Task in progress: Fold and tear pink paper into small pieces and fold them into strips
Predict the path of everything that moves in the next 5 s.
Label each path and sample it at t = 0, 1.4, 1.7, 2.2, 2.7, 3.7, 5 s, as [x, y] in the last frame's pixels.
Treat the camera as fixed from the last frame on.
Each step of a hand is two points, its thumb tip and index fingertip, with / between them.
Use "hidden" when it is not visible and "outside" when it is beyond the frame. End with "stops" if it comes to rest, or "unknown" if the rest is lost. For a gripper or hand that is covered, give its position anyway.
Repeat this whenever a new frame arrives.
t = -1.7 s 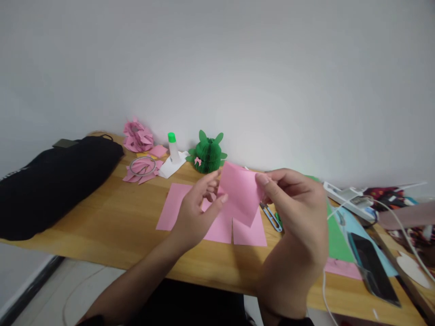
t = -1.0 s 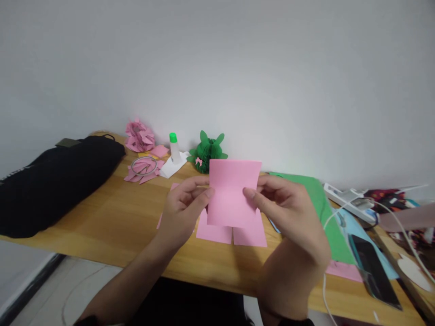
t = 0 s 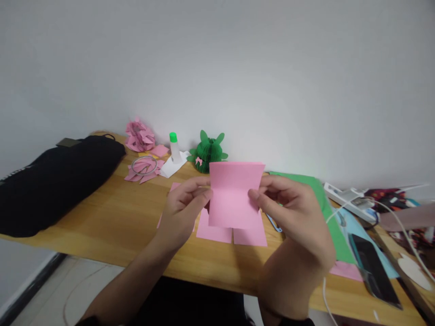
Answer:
pink paper piece: [235, 194] [234, 193] [236, 194] [224, 188] [222, 217] [218, 228] [218, 237]
pink paper piece: hidden hidden hidden hidden [196, 214] [197, 227] [195, 230]
right hand: [251, 192]/[249, 194] [256, 190]/[255, 195] [248, 195]/[250, 202] [219, 211]/[230, 215] [226, 218]/[238, 225] [223, 214]/[223, 216] [221, 234]/[230, 218]

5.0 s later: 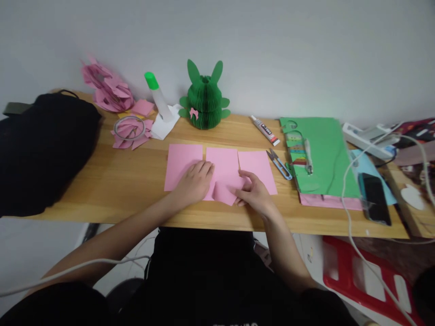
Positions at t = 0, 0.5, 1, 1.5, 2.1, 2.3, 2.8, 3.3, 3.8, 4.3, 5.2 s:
pink paper piece: [228, 192] [244, 197] [238, 187] [236, 176] [236, 163] [234, 163] [247, 209] [257, 225] [261, 227] [259, 227] [263, 239]
left hand: [206, 177]/[215, 168] [204, 178]/[215, 168] [226, 171]/[220, 184] [223, 174]/[210, 189] [240, 180]/[234, 196] [242, 182]/[236, 196] [235, 188]/[213, 205] [249, 188]/[243, 199] [258, 189]/[248, 215] [258, 191]/[248, 214] [262, 198]/[254, 218]
right hand: [230, 189]/[238, 173] [247, 200]/[255, 181] [246, 197]/[256, 162] [247, 176]/[251, 180] [248, 182]/[242, 164] [246, 185]/[238, 162] [260, 187]/[255, 173] [262, 190]/[252, 200] [264, 201]/[260, 204] [262, 202]/[262, 200] [276, 195]/[279, 205]

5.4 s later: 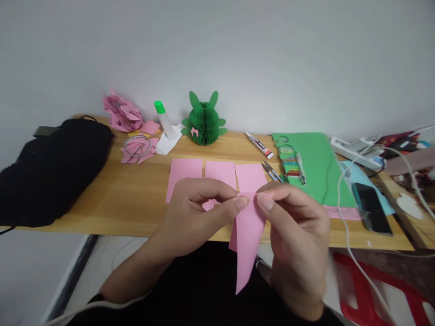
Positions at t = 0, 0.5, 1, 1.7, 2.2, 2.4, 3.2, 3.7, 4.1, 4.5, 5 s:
pink paper piece: [248, 234] [237, 234] [242, 231] [242, 225] [236, 227] [240, 225] [231, 207] [227, 201] [227, 202] [225, 200] [224, 193]
left hand: [247, 200]/[241, 216] [231, 191]/[227, 203] [239, 193]/[234, 206] [236, 190]/[232, 205] [235, 189]/[227, 205] [238, 188]/[228, 205] [226, 176]/[221, 190] [221, 173]/[218, 185] [220, 173]/[218, 185] [219, 169]/[217, 182] [215, 164]/[213, 173]
right hand: [261, 197]/[262, 206] [275, 189]/[270, 195] [256, 189]/[255, 199] [244, 196]/[251, 212] [250, 189]/[246, 204] [253, 183]/[249, 199] [235, 190]/[240, 207] [232, 195]/[238, 217] [231, 194]/[238, 215] [226, 203]/[234, 216] [226, 197]/[238, 217]

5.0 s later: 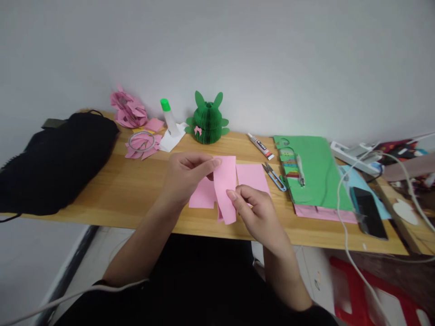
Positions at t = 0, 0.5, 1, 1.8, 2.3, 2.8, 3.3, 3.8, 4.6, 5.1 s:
pink paper piece: [226, 188] [222, 207] [205, 224] [225, 202] [227, 191] [221, 173] [227, 177] [231, 180] [225, 172] [218, 171]
left hand: [219, 161]/[216, 169] [214, 173]/[210, 181] [196, 191]/[194, 198] [223, 185]/[220, 189] [226, 171]/[226, 177] [217, 149]/[217, 154] [220, 154]/[220, 158] [224, 157]/[225, 163] [220, 161]/[222, 166] [212, 153]/[214, 159]
right hand: [228, 193]/[239, 212] [227, 220]/[227, 246] [210, 239]/[221, 262] [231, 183]/[230, 187] [228, 178]/[227, 179] [230, 179]/[227, 182] [235, 170]/[234, 168] [232, 165]/[229, 168] [226, 165]/[224, 167] [228, 175]/[226, 180]

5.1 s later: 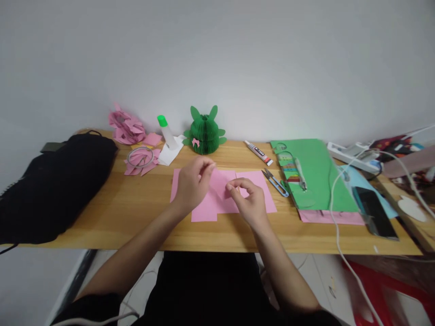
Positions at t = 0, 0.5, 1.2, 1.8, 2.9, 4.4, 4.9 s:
pink paper piece: [219, 184] [219, 194] [238, 183] stops
pink paper piece: [205, 210] [205, 210] [205, 205] [213, 199] [227, 196] [253, 227] [252, 227]
left hand: [211, 166]/[213, 172] [209, 172]/[210, 175] [207, 215]/[207, 197] [198, 191]/[199, 190] [222, 193]/[218, 212] [254, 208]/[255, 218] [252, 210]/[253, 219]
right hand: [229, 187]/[227, 191] [230, 194]/[229, 186] [229, 199]/[226, 195] [229, 203]/[223, 200] [230, 228]/[225, 214] [258, 213]/[260, 216] [258, 213]/[260, 213]

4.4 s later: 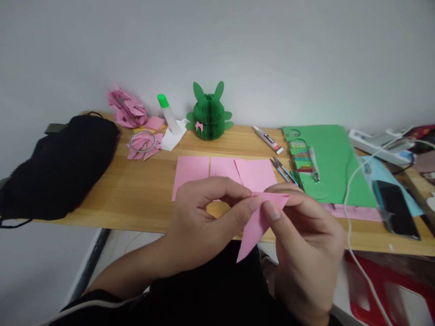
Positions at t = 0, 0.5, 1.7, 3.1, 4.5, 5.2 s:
pink paper piece: [258, 220] [257, 220] [256, 220] hidden [238, 130] [242, 131]
left hand: [261, 198]/[260, 209] [257, 200]/[258, 210] [253, 194]/[254, 205] [233, 116]/[240, 120] [239, 121]/[236, 133] [236, 121]/[237, 139]
right hand: [264, 204]/[267, 208] [264, 204]/[267, 204] [265, 194]/[267, 198] [261, 114]/[266, 108] [246, 112]/[250, 123] [247, 111]/[251, 122]

